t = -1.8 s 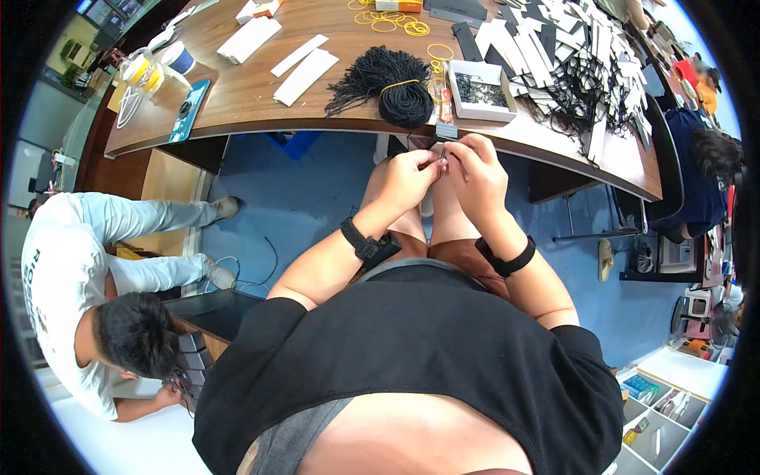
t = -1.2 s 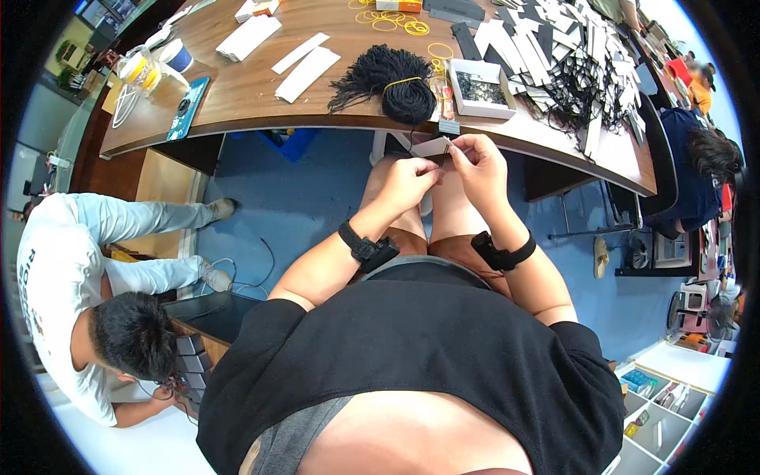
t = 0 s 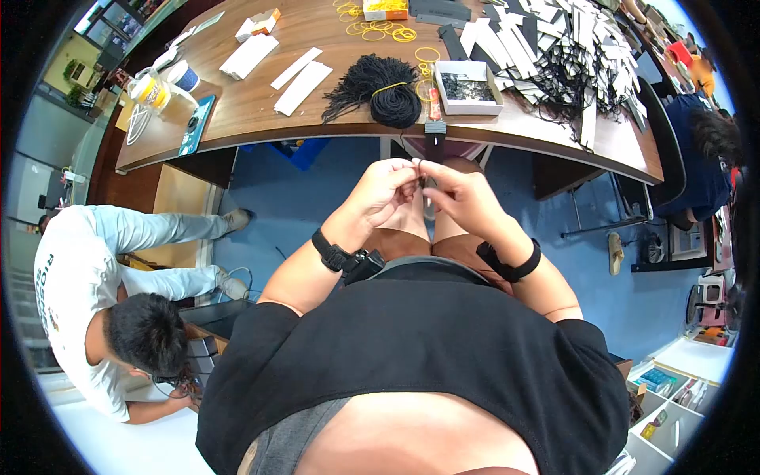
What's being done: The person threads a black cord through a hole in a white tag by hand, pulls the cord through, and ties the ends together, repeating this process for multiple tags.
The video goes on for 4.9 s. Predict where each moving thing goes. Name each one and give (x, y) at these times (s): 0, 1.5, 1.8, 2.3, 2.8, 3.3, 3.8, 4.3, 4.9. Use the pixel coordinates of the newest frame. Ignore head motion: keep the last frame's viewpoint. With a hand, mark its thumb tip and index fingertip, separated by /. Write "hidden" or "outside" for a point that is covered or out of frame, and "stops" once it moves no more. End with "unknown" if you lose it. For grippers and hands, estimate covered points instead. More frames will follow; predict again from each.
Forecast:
white paper tag: (427, 197) (434, 224) (521, 39) hidden hidden hidden hidden hidden hidden
white paper tag: (306, 89) (306, 89) (305, 82) (425, 147) (434, 157) (418, 155) (430, 147) (432, 149) hidden
black cord: (419, 176) (442, 218) (547, 81) hidden hidden hidden hidden hidden hidden
black cord: hidden hidden hidden hidden hidden (388, 113) (399, 174) (431, 161) (439, 173)
left hand: (415, 168)/(420, 174) (428, 239)/(422, 222) (289, 95)/(280, 92) (388, 155)/(387, 152) (426, 154)/(424, 152) (398, 148)/(404, 151) (391, 122)/(411, 126) (435, 166)/(447, 178) (439, 155)/(453, 155)
right hand: (430, 193)/(421, 165) (437, 228)/(440, 215) (542, 62)/(551, 63) (431, 161)/(428, 147) (437, 161)/(444, 164) (392, 112)/(396, 107) (406, 189)/(406, 184) (440, 143)/(423, 147) (440, 158)/(428, 151)

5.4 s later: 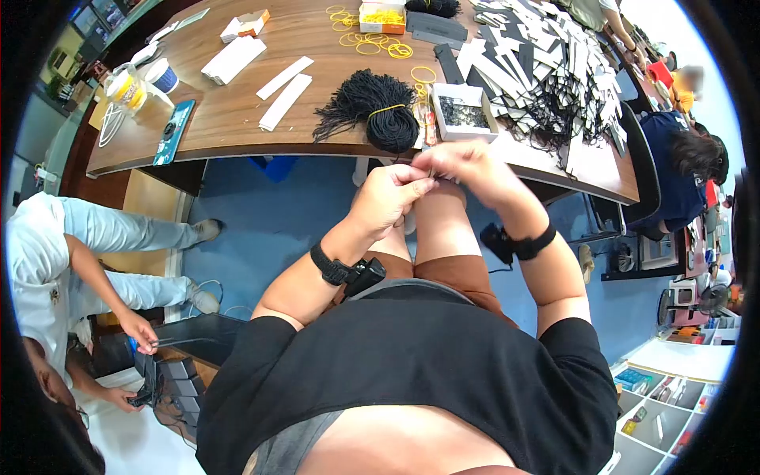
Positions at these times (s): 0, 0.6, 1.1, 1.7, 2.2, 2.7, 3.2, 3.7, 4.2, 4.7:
white paper tag: hidden (419, 175) (435, 178) (440, 180) (435, 176) (430, 178) (433, 179) (438, 178) (436, 179) (431, 180)
black cord: (437, 177) (411, 164) (420, 169) (431, 181) (430, 187) (437, 191) (436, 189) (445, 186) (442, 192) (430, 201)
left hand: (427, 183)/(431, 184) (410, 165)/(415, 167) (423, 170)/(422, 167) (437, 186)/(435, 183) (433, 191)/(434, 188) (432, 199)/(432, 197) (429, 200)/(428, 197) (429, 186)/(422, 189) (441, 201)/(444, 197) (430, 206)/(429, 201)
right hand: (434, 159)/(423, 166) (474, 97)/(475, 93) (460, 195)/(469, 155) (465, 189)/(469, 155) (457, 189)/(456, 160) (443, 197)/(441, 194) (450, 196)/(452, 171) (472, 194)/(474, 186) (453, 199)/(453, 192) (439, 208)/(446, 203)

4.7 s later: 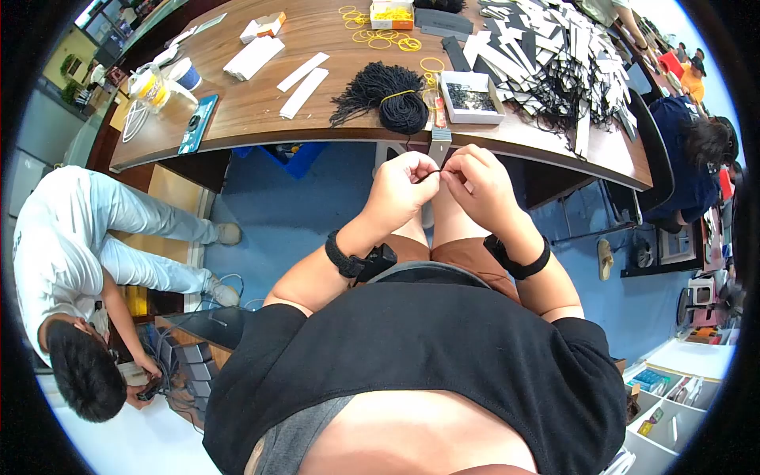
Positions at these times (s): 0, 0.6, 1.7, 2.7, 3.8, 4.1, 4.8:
black cord: (438, 172) (441, 168) (448, 165) (458, 172) (451, 166) (459, 167) (442, 171)
left hand: (438, 177)/(438, 174) (435, 174)/(439, 172) (441, 164)/(446, 167) (446, 174)/(449, 169) (447, 166)/(447, 165) (445, 167)/(444, 170) (430, 163)/(437, 164)
right hand: (447, 178)/(452, 173) (448, 166)/(448, 179) (457, 168)/(456, 161) (483, 161)/(466, 168) (459, 172)/(457, 167) (475, 172)/(475, 169) (449, 169)/(450, 163)

